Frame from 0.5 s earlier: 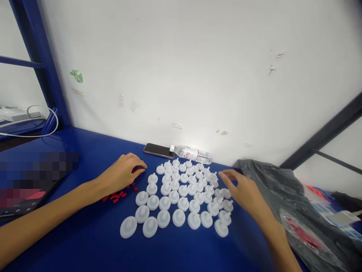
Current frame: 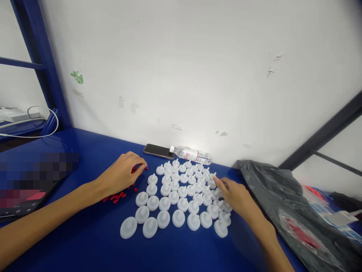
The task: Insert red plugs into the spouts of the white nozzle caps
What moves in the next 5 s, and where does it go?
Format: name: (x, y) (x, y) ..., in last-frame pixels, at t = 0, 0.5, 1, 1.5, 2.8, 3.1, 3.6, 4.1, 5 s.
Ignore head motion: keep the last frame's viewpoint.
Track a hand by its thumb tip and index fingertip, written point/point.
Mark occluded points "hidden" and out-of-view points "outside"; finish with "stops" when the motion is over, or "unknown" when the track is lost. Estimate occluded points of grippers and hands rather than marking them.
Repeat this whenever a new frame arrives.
white nozzle cap: (225, 218) (225, 223) (226, 230) stops
white nozzle cap: (226, 206) (224, 211) (222, 213) stops
white nozzle cap: (141, 199) (141, 199) (152, 188) (152, 196) stops
left hand: (147, 166)/(148, 169) (153, 188)/(160, 180) (157, 185)/(156, 187) (150, 170)/(150, 176) (120, 145)/(117, 141) (123, 151)/(121, 146) (120, 155)/(122, 147) (120, 154)/(122, 147) (129, 154)/(123, 145)
right hand: (216, 179)/(218, 188) (218, 181)/(221, 192) (218, 181)/(221, 194) (221, 179)/(223, 187) (220, 171)/(220, 177) stops

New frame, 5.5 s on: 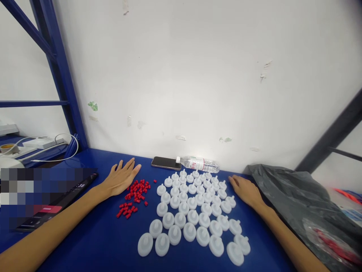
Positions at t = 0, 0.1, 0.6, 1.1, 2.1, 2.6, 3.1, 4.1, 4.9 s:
white nozzle cap: (206, 210) (206, 210) (206, 210) (206, 210) (206, 210) (206, 210) (208, 209) (186, 211) (178, 231)
left hand: (138, 169)/(136, 162) (137, 169)/(137, 163) (135, 170)/(137, 164) (135, 170)/(135, 162) (129, 190)/(130, 187) (139, 168)/(136, 170) (153, 178)/(159, 176) (171, 228)/(185, 225) (178, 256)/(189, 218)
right hand: (230, 178)/(232, 185) (230, 178)/(232, 185) (230, 178)/(232, 185) (230, 179)/(232, 186) (230, 179)/(233, 187) (231, 177)/(234, 185) (207, 205)/(208, 199) (189, 219)/(183, 214) (191, 243)/(177, 238)

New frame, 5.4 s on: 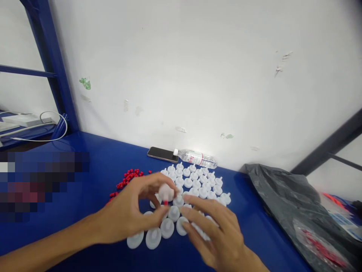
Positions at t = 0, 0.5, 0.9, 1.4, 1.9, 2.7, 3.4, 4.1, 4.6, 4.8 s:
white nozzle cap: (166, 193) (132, 157) (134, 162) hidden hidden (133, 163) stops
white nozzle cap: (187, 211) (187, 211) (190, 199) (197, 199) (196, 203) (197, 214) (188, 222) (182, 214) (165, 230) (165, 230)
small red plug: (166, 203) hidden hidden hidden hidden (133, 157) stops
small red plug: hidden hidden hidden hidden hidden hidden hidden (175, 222) (171, 253) (171, 249)
left hand: (170, 208)/(177, 196) (136, 152)/(137, 154) (136, 158)/(138, 156) (146, 168)/(147, 166) (150, 175)/(153, 176) (168, 211)/(179, 212) (168, 218)/(181, 222) (180, 229)/(184, 212) outside/(185, 246) (175, 267)/(184, 242)
right hand: (190, 223)/(182, 211) (190, 209)/(192, 211) (198, 199)/(193, 200) (193, 202)/(192, 198) (190, 205)/(190, 202) (182, 226)/(193, 213) (177, 237)/(187, 224) (189, 217)/(184, 216) (187, 246)/(169, 239) (186, 251)/(165, 236)

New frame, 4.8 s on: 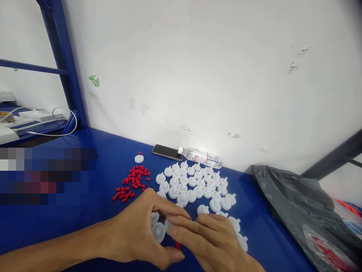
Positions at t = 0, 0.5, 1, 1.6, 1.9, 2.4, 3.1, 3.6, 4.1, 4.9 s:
white nozzle cap: (170, 226) (143, 155) (128, 160) hidden hidden hidden (125, 160) stops
white nozzle cap: hidden hidden hidden hidden hidden (197, 190) (196, 192) (188, 201) (186, 204) (182, 219)
small red plug: (178, 246) hidden hidden hidden hidden hidden (125, 154) stops
left hand: (179, 264)/(188, 240) (155, 154)/(153, 156) (129, 154)/(128, 158) (137, 165)/(134, 168) (139, 165)/(137, 170) (139, 167)/(139, 171) (158, 168)/(162, 168) (168, 203)/(182, 204) (174, 208)/(184, 207) (185, 248)/(196, 206)
right hand: (190, 248)/(170, 232) (202, 194)/(196, 185) (203, 194)/(196, 190) (202, 192)/(196, 191) (202, 193)/(195, 189) (202, 194)/(195, 188) (197, 200)/(196, 182) (190, 211)/(186, 190) (191, 213)/(180, 195) (188, 225)/(175, 229)

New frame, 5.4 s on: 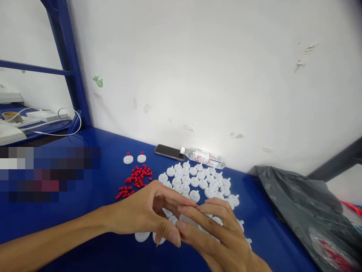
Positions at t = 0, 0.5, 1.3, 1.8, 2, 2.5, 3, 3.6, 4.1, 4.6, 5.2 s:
white nozzle cap: (186, 221) (178, 226) hidden hidden hidden hidden (116, 165) stops
white nozzle cap: (188, 226) (188, 226) (188, 226) (188, 226) (187, 226) (189, 225) (191, 211) (190, 210) (182, 221) (178, 222) (139, 147)
small red plug: hidden hidden hidden hidden hidden hidden (149, 174) (186, 212) (184, 239) (182, 236) hidden
left hand: (180, 251)/(202, 210) (182, 265)/(197, 238) (131, 144)/(128, 149) (126, 153)/(127, 155) (137, 160)/(139, 162) (136, 166)/(136, 168) (159, 174)/(164, 173) (169, 210)/(186, 218) (183, 251)/(197, 213) (184, 247)/(186, 240) (149, 146)/(147, 148)
right hand: (192, 232)/(180, 227) (193, 244)/(178, 236) (201, 208)/(189, 201) (186, 226)/(185, 219) (184, 231)/(187, 229) (192, 223)/(196, 228) (195, 215)/(189, 214) (192, 216)/(184, 209) (195, 230)/(183, 228) (191, 231)/(179, 229) (210, 209)/(203, 218)

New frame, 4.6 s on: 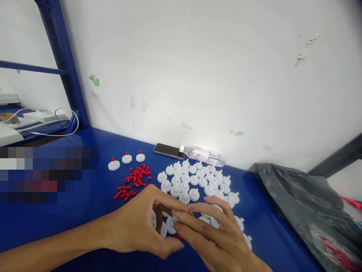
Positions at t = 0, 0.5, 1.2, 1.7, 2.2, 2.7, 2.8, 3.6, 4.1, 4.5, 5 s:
white nozzle cap: (176, 221) (137, 146) (135, 156) (133, 162) (132, 163) stops
white nozzle cap: (194, 195) (194, 195) (194, 195) (194, 195) (194, 195) (195, 194) (197, 191) (186, 203) (177, 223) (177, 219) (135, 144)
small red plug: (179, 236) hidden hidden hidden hidden hidden hidden (130, 157) (130, 157) (130, 157) hidden
small red plug: hidden hidden hidden hidden hidden hidden hidden (183, 218) (179, 246) hidden hidden
left hand: (182, 247)/(185, 239) (147, 145)/(145, 147) (135, 155)/(131, 158) (134, 158)/(130, 164) (136, 162)/(132, 165) (134, 165)/(133, 169) (142, 159)/(140, 163) (180, 220)/(186, 217) (185, 271)/(192, 243) (180, 248)/(190, 229) (147, 146)/(147, 148)
right hand: (189, 231)/(177, 228) (209, 208)/(202, 217) (210, 210)/(198, 215) (213, 205)/(202, 207) (203, 193)/(200, 185) (202, 195)/(198, 194) (202, 194)/(200, 192) (191, 214)/(185, 211) (192, 241)/(180, 238) (188, 235)/(178, 232) (203, 209)/(191, 203)

